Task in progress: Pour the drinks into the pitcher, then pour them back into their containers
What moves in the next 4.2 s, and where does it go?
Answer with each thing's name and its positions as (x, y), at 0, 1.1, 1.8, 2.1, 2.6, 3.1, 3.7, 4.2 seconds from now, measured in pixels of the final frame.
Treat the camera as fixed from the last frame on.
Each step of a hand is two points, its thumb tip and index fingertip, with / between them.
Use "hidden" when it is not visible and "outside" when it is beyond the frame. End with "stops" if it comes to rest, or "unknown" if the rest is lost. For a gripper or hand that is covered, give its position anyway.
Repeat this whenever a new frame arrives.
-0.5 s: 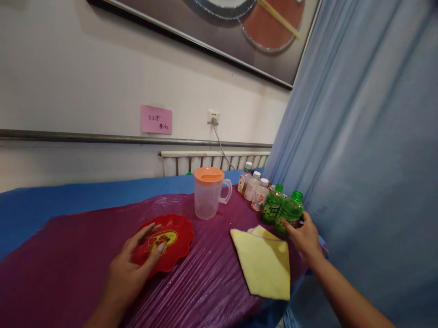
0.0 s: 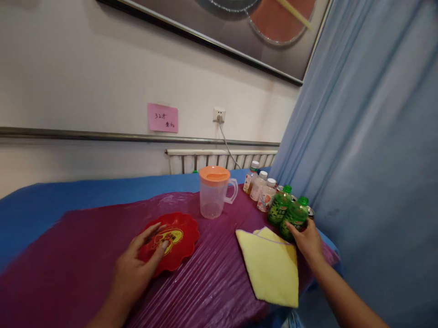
left hand: (166, 241)/(160, 225) (127, 229)/(123, 222) (94, 229)/(98, 219) (116, 207)/(57, 168) (110, 209)/(36, 176) (113, 209)/(37, 177) (109, 207)/(28, 175) (107, 208)/(42, 173)
right hand: (288, 221)/(296, 219) (225, 229)/(224, 223) (215, 230)/(215, 206) (218, 201)/(247, 160) (193, 200)/(216, 168) (194, 201)/(214, 167) (198, 198)/(215, 166) (194, 204)/(208, 168)

